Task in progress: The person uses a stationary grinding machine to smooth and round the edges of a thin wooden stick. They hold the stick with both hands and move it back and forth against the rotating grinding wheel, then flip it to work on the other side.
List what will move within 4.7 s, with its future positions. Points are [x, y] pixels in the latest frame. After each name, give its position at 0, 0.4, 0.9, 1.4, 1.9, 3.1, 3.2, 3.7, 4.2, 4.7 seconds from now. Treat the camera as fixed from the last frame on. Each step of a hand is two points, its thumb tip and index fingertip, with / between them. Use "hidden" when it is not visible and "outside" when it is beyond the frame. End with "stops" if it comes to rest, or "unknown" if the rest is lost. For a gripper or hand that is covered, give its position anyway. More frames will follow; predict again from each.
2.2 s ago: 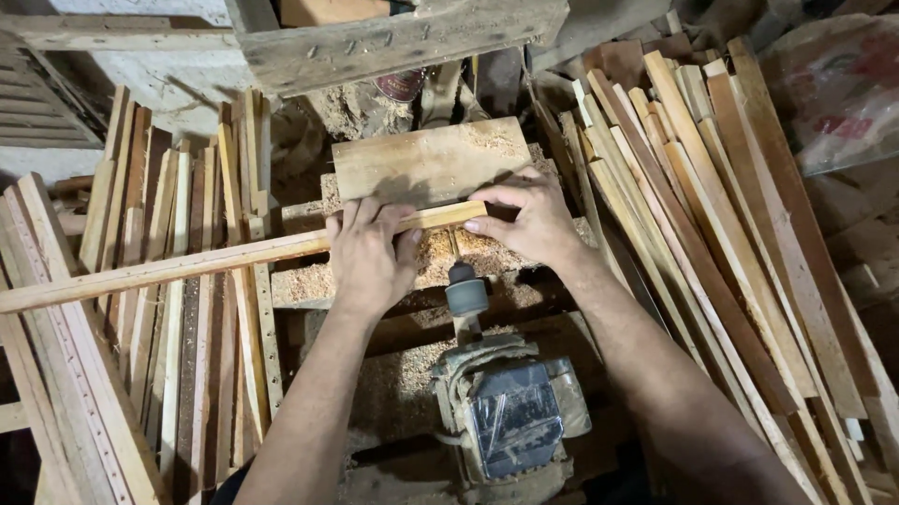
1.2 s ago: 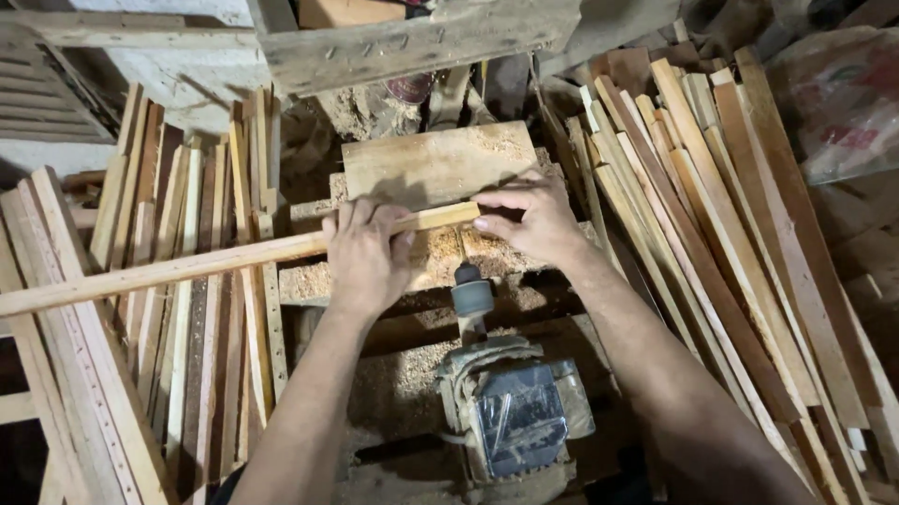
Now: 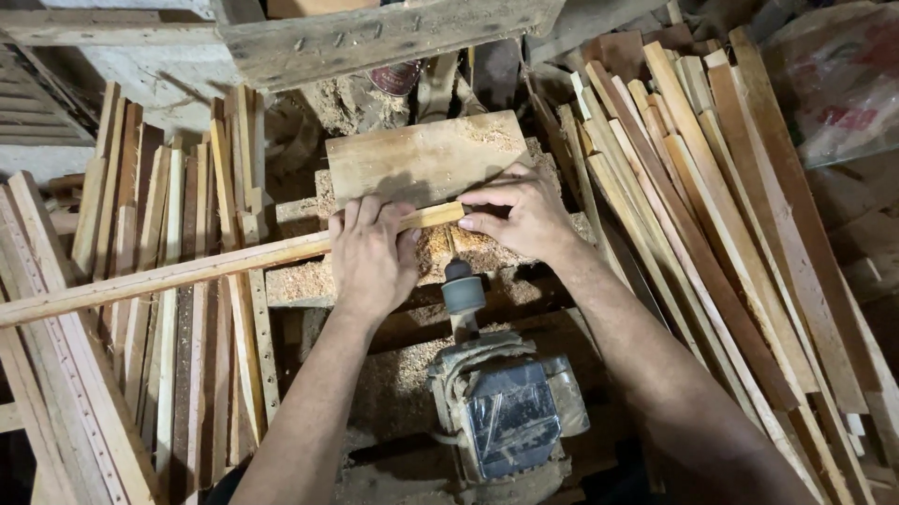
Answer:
long wooden stick with drilled holes: [229, 262] [226, 263] [221, 266] [232, 294] [154, 316] [20, 383] stops
pale thin wooden stick: [736, 267] [736, 267] [736, 267] hidden hidden hidden hidden hidden [776, 267] [788, 294]
left hand: [412, 236]/[409, 218] [410, 238]/[408, 222] [417, 240]/[410, 220] [241, 314]/[229, 302] [140, 388]/[136, 355] [103, 412]/[31, 378] [174, 382]/[109, 332] [602, 295]/[578, 224] [706, 340]/[682, 277] [732, 328]/[706, 261]
right hand: [463, 222]/[462, 201] [463, 227]/[462, 205] [469, 228]/[465, 206] [470, 216]/[466, 180] [125, 356]/[148, 356] [62, 402]/[41, 392] [128, 380]/[122, 361] [606, 242]/[596, 223] [705, 237]/[720, 238] [705, 244]/[709, 238]

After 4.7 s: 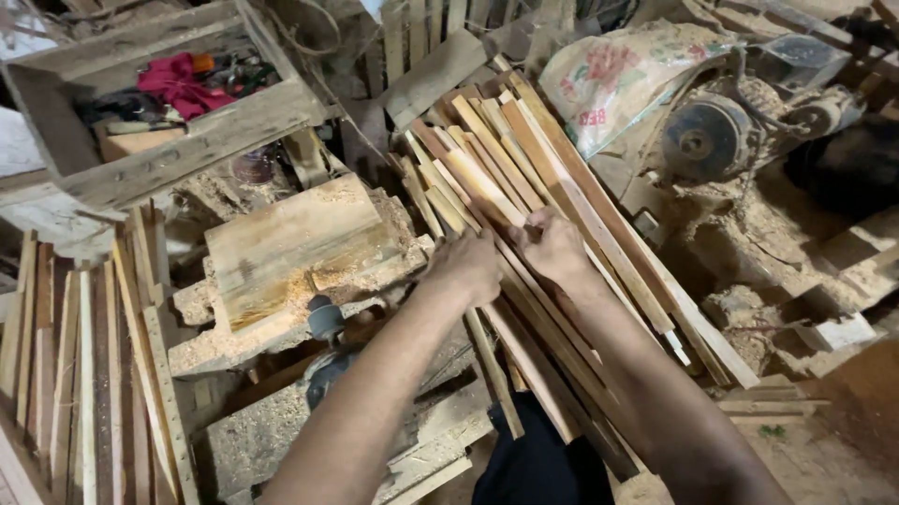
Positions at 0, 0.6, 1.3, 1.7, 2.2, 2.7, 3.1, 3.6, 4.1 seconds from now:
pale thin wooden stick: [548, 250] [357, 267] [327, 225] [337, 219] [341, 218] [342, 219] [350, 214] [352, 216] [338, 221]
left hand: [502, 284]/[483, 242] [291, 278]/[296, 279] [268, 286]/[259, 275] [285, 279]/[278, 268] [282, 282]/[276, 267] [290, 280]/[285, 264] [292, 279]/[289, 265] [290, 281]/[291, 268] [280, 287]/[277, 272]
right hand: [518, 231]/[524, 225] [341, 259]/[327, 243] [332, 258]/[318, 237] [318, 265]/[314, 242] [324, 264]/[322, 247] [321, 261]/[324, 241] [326, 261]/[330, 243] [328, 262]/[334, 246] [324, 264]/[324, 241]

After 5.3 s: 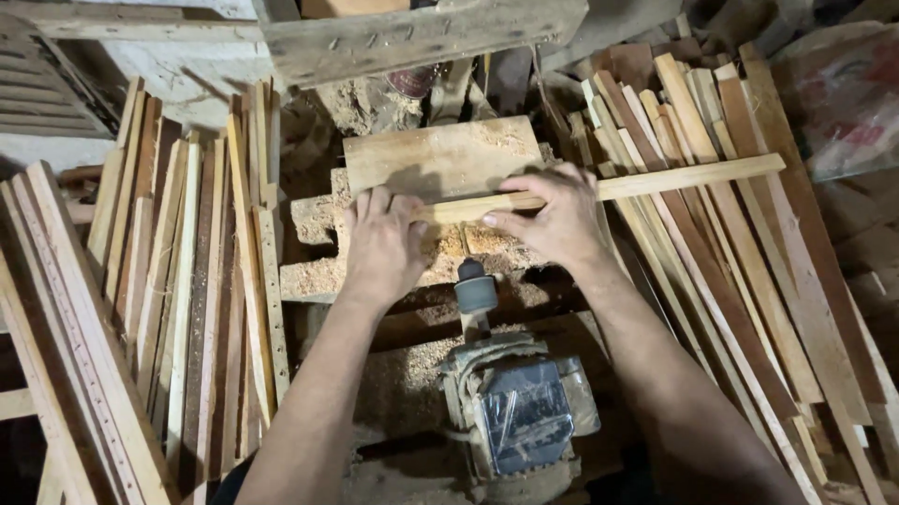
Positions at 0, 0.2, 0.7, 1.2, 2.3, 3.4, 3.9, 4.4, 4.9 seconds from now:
pale thin wooden stick: [590, 191] [588, 191] [585, 192] [567, 191] [564, 196] [546, 196] [534, 194] [536, 198] [536, 203]

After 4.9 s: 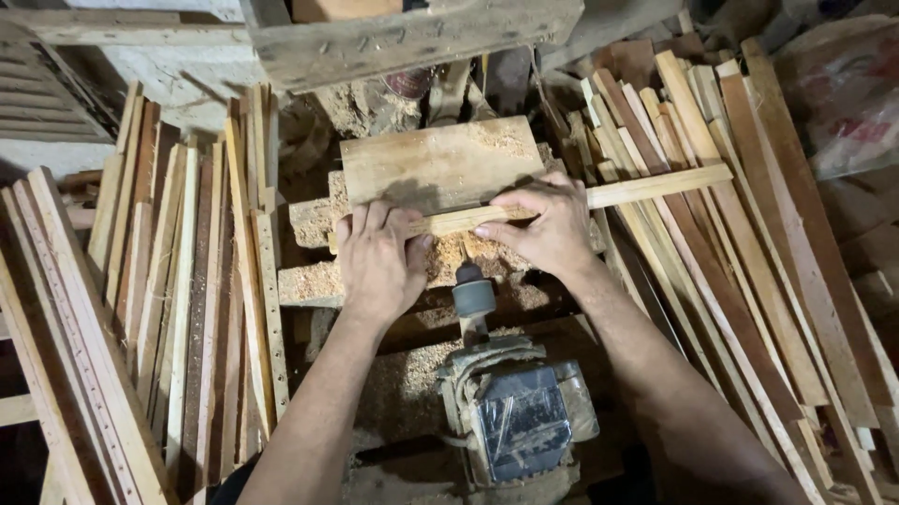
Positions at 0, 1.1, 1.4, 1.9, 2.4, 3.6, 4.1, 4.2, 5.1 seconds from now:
pale thin wooden stick: [532, 208] [510, 208] [509, 206] [491, 207] [491, 210] [472, 211] [471, 215] [471, 216] [450, 216]

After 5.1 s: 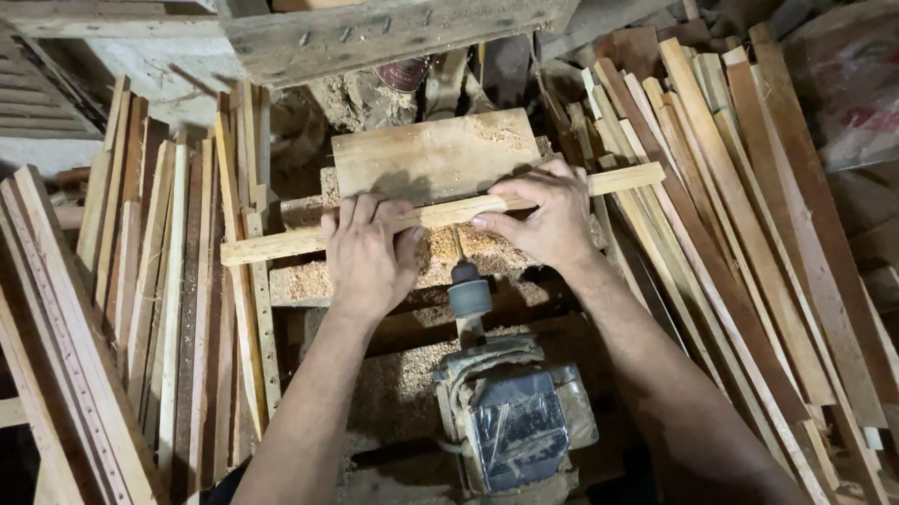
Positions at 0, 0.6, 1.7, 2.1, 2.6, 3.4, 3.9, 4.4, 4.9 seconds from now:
pale thin wooden stick: [445, 213] [446, 219] [423, 219] [422, 223] [401, 221] [400, 225] [379, 225] [377, 230] [353, 229]

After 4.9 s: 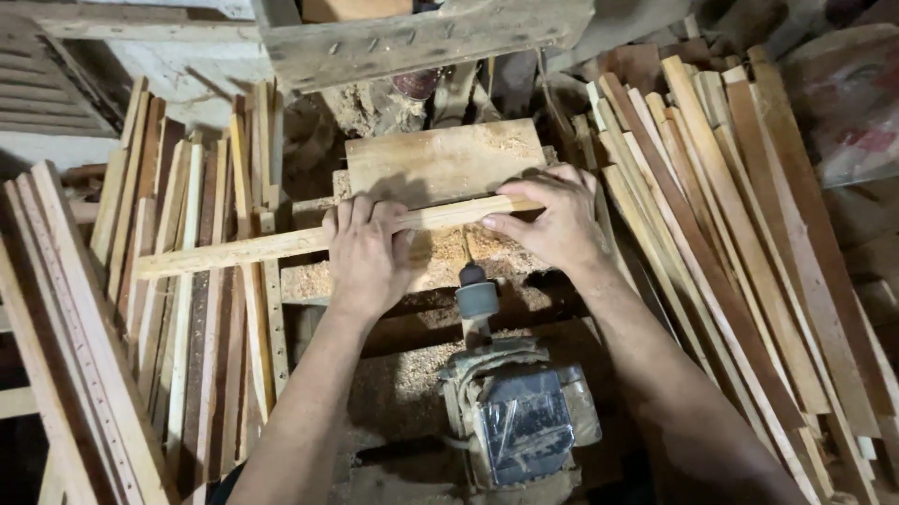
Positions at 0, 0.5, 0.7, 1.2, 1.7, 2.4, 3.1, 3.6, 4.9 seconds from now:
pale thin wooden stick: [365, 231] [363, 237] [362, 239] [354, 235] [340, 238] [338, 245] [320, 240] [319, 245] [296, 248]
left hand: [411, 239]/[400, 216] [426, 238]/[419, 220] [426, 237]/[418, 223] [415, 231]/[411, 217] [428, 237]/[420, 220] stops

